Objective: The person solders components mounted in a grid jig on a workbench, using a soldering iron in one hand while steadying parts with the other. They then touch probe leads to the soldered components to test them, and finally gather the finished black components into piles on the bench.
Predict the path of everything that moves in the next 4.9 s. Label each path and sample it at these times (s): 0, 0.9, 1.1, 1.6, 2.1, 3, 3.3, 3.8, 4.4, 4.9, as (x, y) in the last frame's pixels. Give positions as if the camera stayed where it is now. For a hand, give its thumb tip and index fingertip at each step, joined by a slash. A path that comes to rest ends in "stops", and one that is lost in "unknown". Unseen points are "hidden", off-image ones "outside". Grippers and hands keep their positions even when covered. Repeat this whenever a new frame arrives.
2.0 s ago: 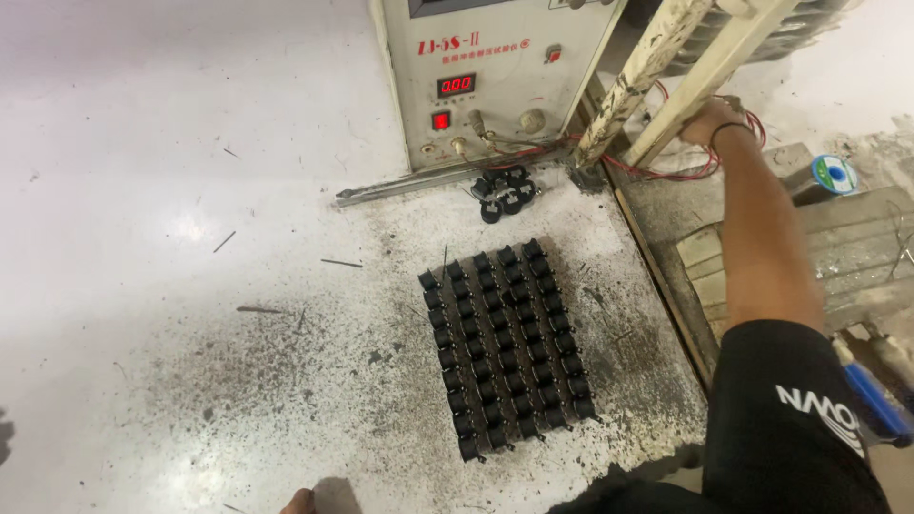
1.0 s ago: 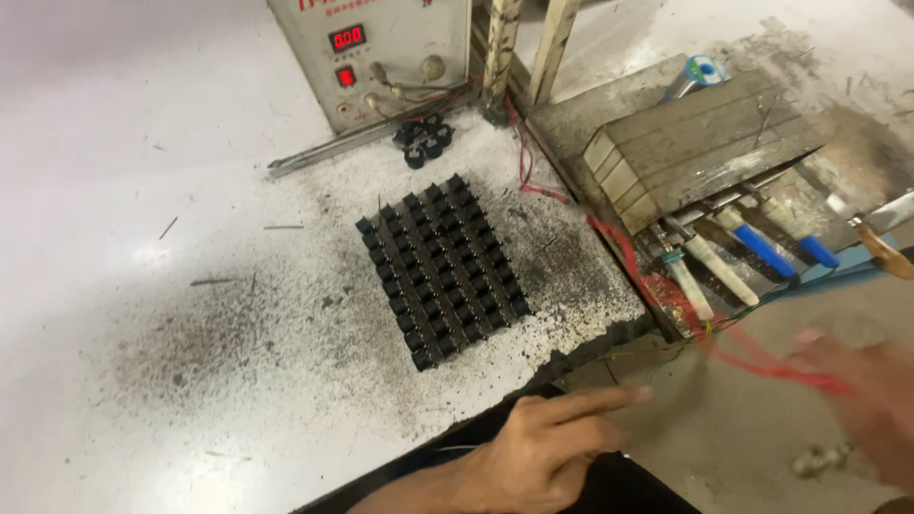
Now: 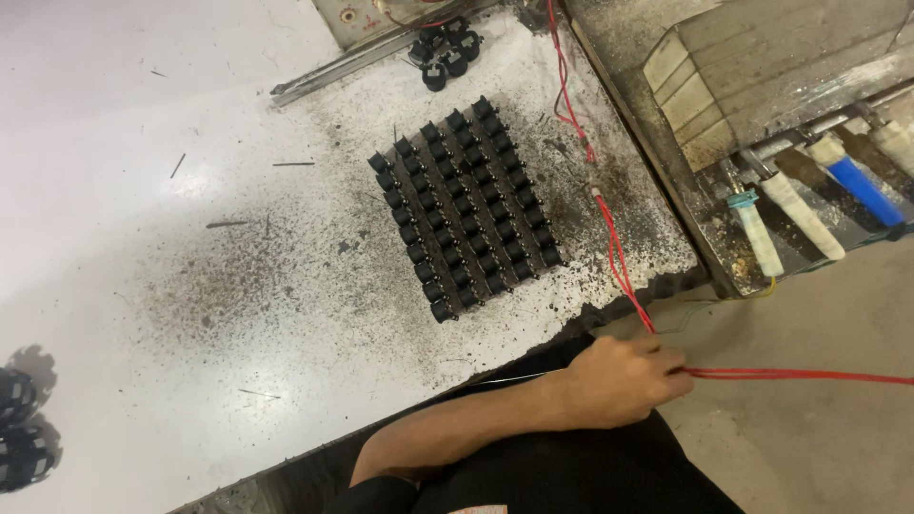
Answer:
white two-pronged test probe with red leads: (705, 281) (627, 225) (621, 228) (616, 225) (608, 208) (602, 167) (582, 165) (572, 146) (564, 124) (554, 102)
left hand: (653, 400)/(680, 393) (646, 383)/(647, 376) (645, 384)/(644, 374) (640, 384)/(639, 375) (644, 391)/(638, 378) (642, 390)/(641, 379) (643, 385)/(641, 375) (645, 385)/(645, 376) (652, 381)/(651, 373) (654, 377)/(658, 371)

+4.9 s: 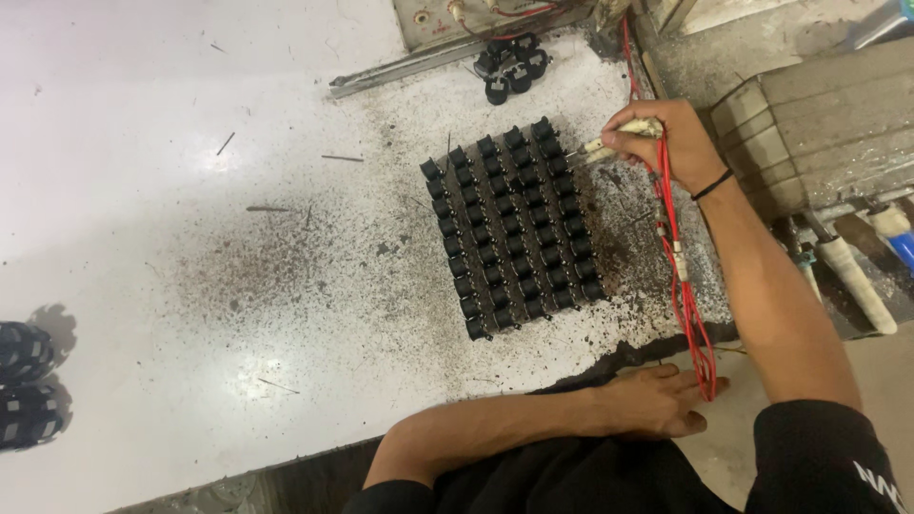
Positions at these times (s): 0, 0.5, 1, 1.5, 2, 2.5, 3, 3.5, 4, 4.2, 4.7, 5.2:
white two-pronged test probe with red leads: (623, 136) (612, 117) (598, 100) (563, 104) (568, 125) (585, 142) (592, 165) (605, 188) (614, 205) (601, 210) (617, 231) (626, 254)
left hand: (682, 426)/(686, 420) (683, 419)/(693, 412) (688, 409)/(694, 399) (685, 410)/(690, 404) (683, 412)/(681, 408) (683, 416)/(689, 408) (681, 422)/(694, 409) (679, 423)/(687, 409) (672, 431)/(670, 419) (677, 430)/(679, 418) (672, 434)/(668, 423) (673, 436)/(670, 424)
right hand: (603, 138)/(603, 133) (589, 120)/(589, 113) (576, 104)/(576, 99) (538, 110)/(540, 105) (552, 131)/(553, 125) (568, 151)/(568, 143) (577, 175)/(577, 167) (590, 198)/(589, 189) (597, 216)/(596, 206) (585, 217)/(584, 209) (601, 241)/(600, 231) (609, 262)/(609, 250)

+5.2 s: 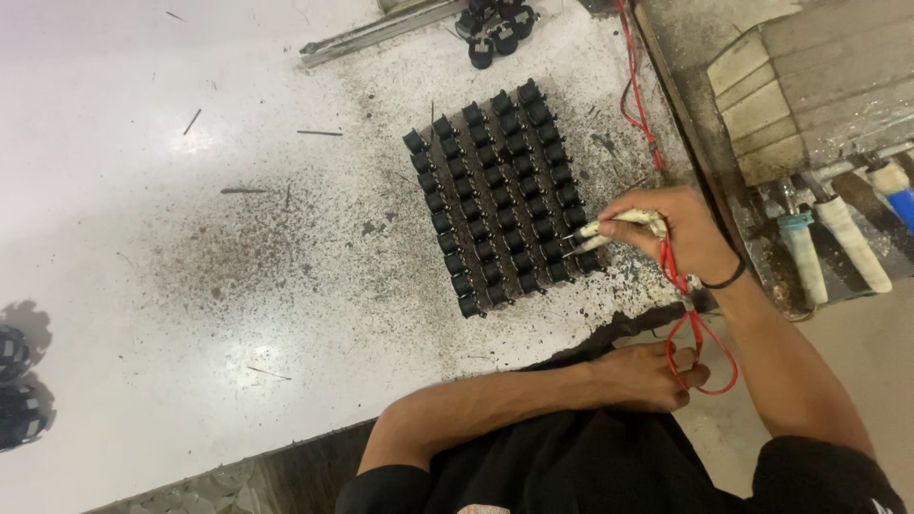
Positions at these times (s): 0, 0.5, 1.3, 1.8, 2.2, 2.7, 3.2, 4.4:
white two-pronged test probe with red leads: (621, 223) (636, 245) (587, 261) (574, 234) (568, 212) (573, 205) (574, 200) (548, 141)
left hand: (669, 403)/(666, 392) (668, 396)/(669, 385) (668, 397)/(663, 387) (672, 396)/(680, 384) (669, 400)/(677, 386) (673, 398)/(678, 385) (666, 399)/(662, 388) (688, 387)/(726, 360)
right hand: (604, 232)/(604, 219) (616, 254)/(617, 240) (567, 273)/(568, 259) (559, 244)/(559, 231) (550, 223)/(550, 210) (555, 218)/(553, 207) (556, 215)/(555, 200) (534, 154)/(535, 141)

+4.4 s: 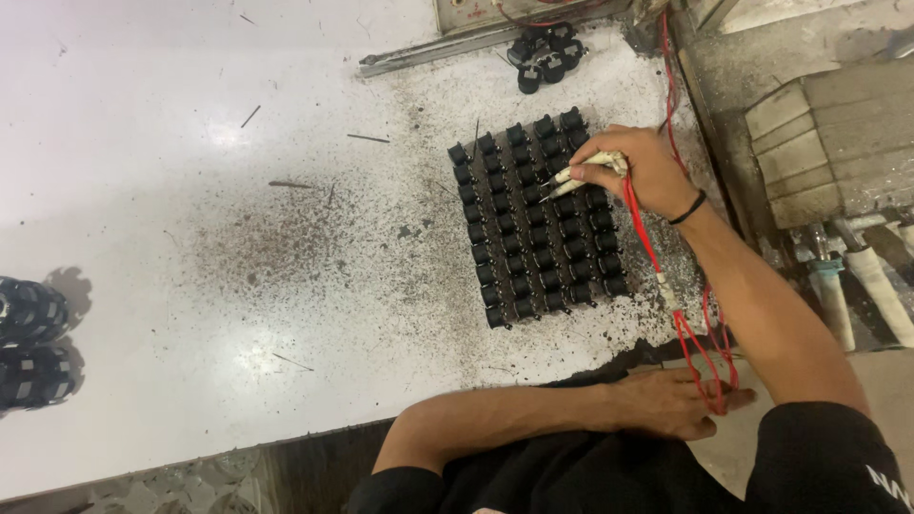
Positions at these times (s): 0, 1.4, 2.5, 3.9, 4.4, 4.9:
white two-pronged test probe with red leads: (590, 166) (580, 111) (534, 114) (551, 177) (569, 199) (574, 219)
left hand: (705, 424)/(747, 399) (703, 415)/(711, 411) (703, 410)/(722, 408) (709, 422)/(731, 401) (707, 423)/(742, 392) (701, 424)/(734, 399)
right hand: (576, 176)/(577, 164) (557, 119)/(559, 105) (515, 121)/(518, 109) (537, 186)/(541, 176) (553, 209)/(556, 196) (558, 228)/(560, 217)

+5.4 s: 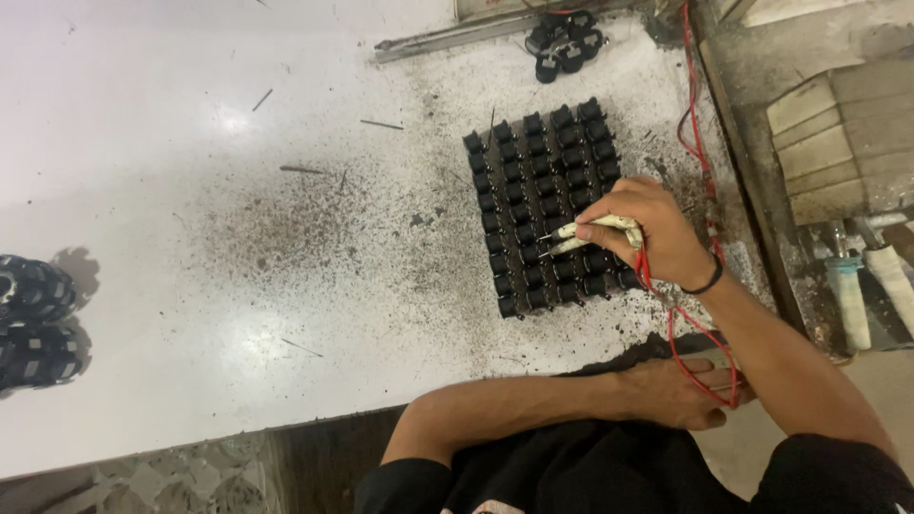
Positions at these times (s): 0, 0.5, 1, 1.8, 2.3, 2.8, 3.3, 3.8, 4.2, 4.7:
white two-pronged test probe with red leads: (597, 227) (600, 249) (595, 264) (567, 291) (559, 265) (564, 243) (558, 221) (549, 196) (546, 191) (541, 168)
left hand: (712, 418)/(745, 399) (713, 417)/(744, 400) (705, 416)/(715, 409) (705, 416)/(716, 404) (704, 415)/(715, 406) (700, 415)/(703, 408) (702, 415)/(707, 407) (713, 419)/(759, 402) (710, 420)/(729, 408) (720, 419)/(756, 399)
right hand: (581, 236)/(584, 225) (584, 258)/(587, 247) (581, 275)/(584, 264) (552, 304)/(556, 291) (543, 278)/(546, 267) (548, 259)/(550, 248) (541, 235)/(544, 226) (535, 212)/(538, 201) (532, 204)/(534, 193) (524, 181)/(528, 170)

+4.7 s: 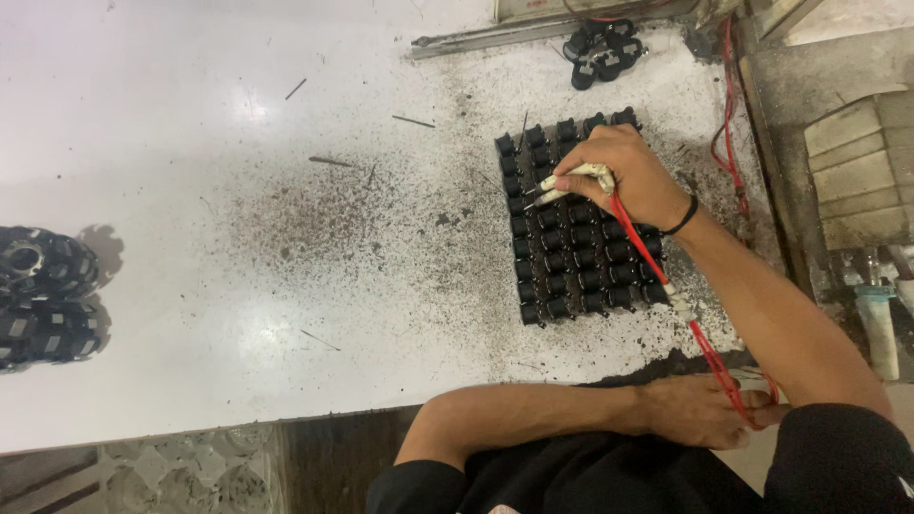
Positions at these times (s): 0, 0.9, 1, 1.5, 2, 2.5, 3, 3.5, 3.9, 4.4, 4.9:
white two-pronged test probe with red leads: (576, 176) (560, 142) (563, 139) (560, 117) (698, 69) (889, 4) hidden hidden hidden hidden hidden
clear plastic tray with round pockets: (188, 473) (188, 473) (188, 473) (188, 473) (188, 473) (188, 473) (188, 473) (188, 473) (188, 473) outside outside
left hand: (737, 440)/(775, 422) (725, 430)/(750, 425) (727, 430)/(757, 426) (726, 425)/(740, 416) (725, 410)/(751, 403) (689, 353)/(701, 346) (438, 400)/(436, 368) (300, 388)/(306, 377) (307, 376)/(304, 358) (213, 445)/(217, 447) outside
right hand: (558, 188)/(563, 176) (539, 151)/(542, 139) (543, 145)/(546, 133) (537, 124)/(540, 112) outside outside (462, 390)/(465, 386) (370, 209)/(361, 208) (336, 327)/(291, 286) (331, 328)/(291, 288) (386, 249)/(351, 240)

